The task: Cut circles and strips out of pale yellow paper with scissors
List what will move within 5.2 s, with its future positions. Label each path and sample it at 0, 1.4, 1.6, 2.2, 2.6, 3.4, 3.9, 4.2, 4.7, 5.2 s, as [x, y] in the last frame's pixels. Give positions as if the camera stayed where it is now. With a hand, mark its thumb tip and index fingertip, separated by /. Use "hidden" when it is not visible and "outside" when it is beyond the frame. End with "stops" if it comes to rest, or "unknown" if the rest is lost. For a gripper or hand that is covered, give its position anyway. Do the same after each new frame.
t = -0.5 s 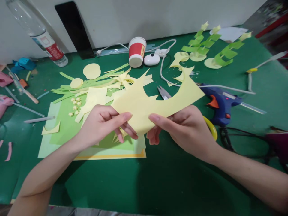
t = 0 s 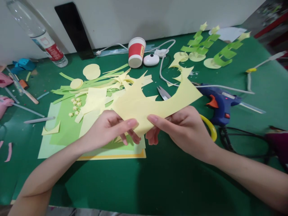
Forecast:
pale yellow paper piece: [145, 112] [138, 126] [129, 119] [121, 123] [102, 115] [114, 88] [129, 97] [131, 96] stops
scissors with red and yellow handles: [177, 106] [177, 106] [177, 106] [175, 109] [190, 105] [151, 129] [156, 135] [157, 135] [156, 133] [157, 133]
left hand: [140, 124]/[136, 142] [142, 135]/[134, 144] [130, 127]/[114, 143] [123, 132]/[109, 148] [101, 130]/[99, 149] [120, 100]/[125, 137] [137, 113]/[136, 148] [134, 108]/[139, 147] [137, 110]/[142, 145] [137, 109]/[141, 136]
right hand: [143, 124]/[154, 145] [142, 133]/[143, 127] [163, 96]/[160, 104] [174, 119]/[174, 110] [197, 122]/[180, 109] [139, 142]/[124, 142] [145, 149]/[125, 143] [146, 146]/[141, 153] [147, 141]/[145, 154] [146, 139]/[144, 151]

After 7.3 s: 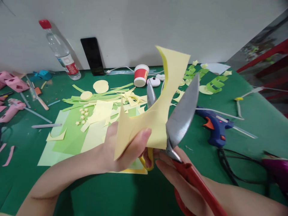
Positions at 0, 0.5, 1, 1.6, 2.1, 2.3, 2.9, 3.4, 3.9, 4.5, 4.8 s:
pale yellow paper piece: [149, 121] [148, 121] [140, 116] [136, 113] [140, 119] [139, 118] [136, 116] [134, 115] [136, 118] [133, 116] [131, 116]
scissors with red and yellow handles: [169, 149] [168, 148] [164, 144] [161, 143] [163, 146] [162, 144] [161, 142] [159, 140] [161, 141] [158, 141] [158, 142]
left hand: [152, 133]/[150, 162] [148, 130]/[151, 158] [146, 125]/[143, 151] [139, 123]/[131, 143] [145, 131]/[142, 151] [143, 130]/[132, 148] [140, 125]/[124, 145] [140, 125]/[126, 138] [144, 131]/[129, 141] [140, 127]/[120, 137] [139, 129]/[113, 139]
right hand: [156, 155]/[154, 165] [154, 155]/[156, 165] [155, 151]/[153, 160] [153, 158]/[149, 156] [155, 161]/[149, 156] [155, 156]/[152, 159] [155, 150]/[154, 158] [152, 163]/[149, 155] [155, 158]/[153, 159] [154, 155]/[154, 159] [154, 153]/[152, 158]

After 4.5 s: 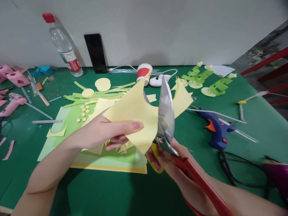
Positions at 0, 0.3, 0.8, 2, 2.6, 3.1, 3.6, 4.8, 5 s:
pale yellow paper piece: [137, 114] [136, 114] [133, 115] [134, 118] [134, 118] [135, 118] [134, 118] [130, 119] [131, 120]
scissors with red and yellow handles: [161, 141] [160, 141] [158, 141] [160, 144] [160, 144] [160, 143] [158, 142] [155, 143] [156, 143]
left hand: [144, 126]/[123, 134] [143, 127]/[116, 137] [140, 129]/[117, 137] [142, 131]/[119, 142] [138, 132]/[118, 141] [140, 133]/[113, 140] [138, 130]/[115, 140] [135, 134]/[107, 137] [135, 134]/[112, 140]
right hand: [156, 155]/[156, 158] [156, 153]/[154, 157] [156, 162]/[148, 152] [157, 161]/[152, 161] [155, 159]/[150, 159] [159, 157]/[153, 162] [156, 155]/[153, 159] [153, 161]/[147, 159] [153, 163]/[148, 158]

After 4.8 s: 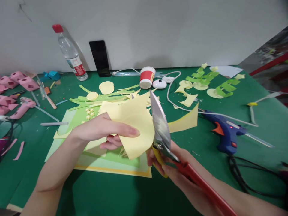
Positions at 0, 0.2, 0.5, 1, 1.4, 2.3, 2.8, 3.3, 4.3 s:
pale yellow paper piece: [134, 122] [135, 123] [135, 122] [135, 122] [135, 122] [133, 122] [130, 123] [130, 124] [130, 130]
left hand: [139, 136]/[112, 139] [139, 136]/[117, 142] [140, 136]/[116, 141] [141, 135]/[114, 138] [140, 135]/[114, 138] [138, 134]/[113, 134] [133, 134]/[107, 133] [134, 138]/[106, 134] [131, 139]/[107, 134]
right hand: [157, 163]/[152, 161] [157, 166]/[153, 161] [160, 164]/[154, 161] [156, 162]/[153, 161] [159, 158]/[155, 163] [163, 161]/[161, 168] [162, 158]/[157, 164] [159, 167]/[151, 163] [159, 163]/[149, 158]

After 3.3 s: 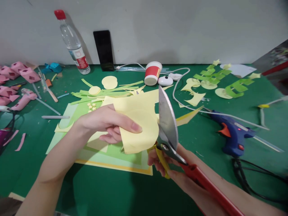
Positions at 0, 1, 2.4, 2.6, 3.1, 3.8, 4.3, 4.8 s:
pale yellow paper piece: [138, 119] [137, 126] [138, 112] [151, 137] [158, 142] [172, 128] [172, 132] [171, 135]
scissors with red and yellow handles: [165, 148] [165, 148] outside [208, 119] [191, 118] [242, 117] [241, 116] [233, 114]
left hand: [142, 135]/[111, 130] [137, 136]/[112, 129] [140, 122]/[121, 126] [160, 149]/[135, 146] [162, 152]/[143, 155] [177, 146]/[172, 150] [171, 143]/[159, 153] [172, 146]/[156, 154]
right hand: [164, 166]/[156, 161] [163, 162]/[153, 156] [200, 137]/[204, 125] [167, 144]/[177, 116] [163, 138]/[162, 116] [183, 129]/[189, 140] [182, 131]/[186, 146] [179, 132]/[182, 116]

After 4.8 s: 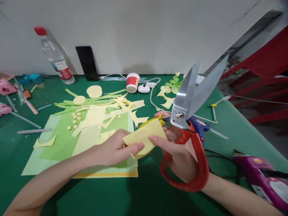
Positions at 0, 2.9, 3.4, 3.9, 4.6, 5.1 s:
pale yellow paper piece: [144, 137] [129, 124] stops
scissors with red and yellow handles: [179, 116] hidden hidden hidden [147, 144] [147, 143]
left hand: [145, 146]/[135, 156] [131, 133]/[128, 156] [132, 134]/[128, 155] [131, 133]/[122, 152] [131, 130]/[127, 153] [132, 130]/[129, 154]

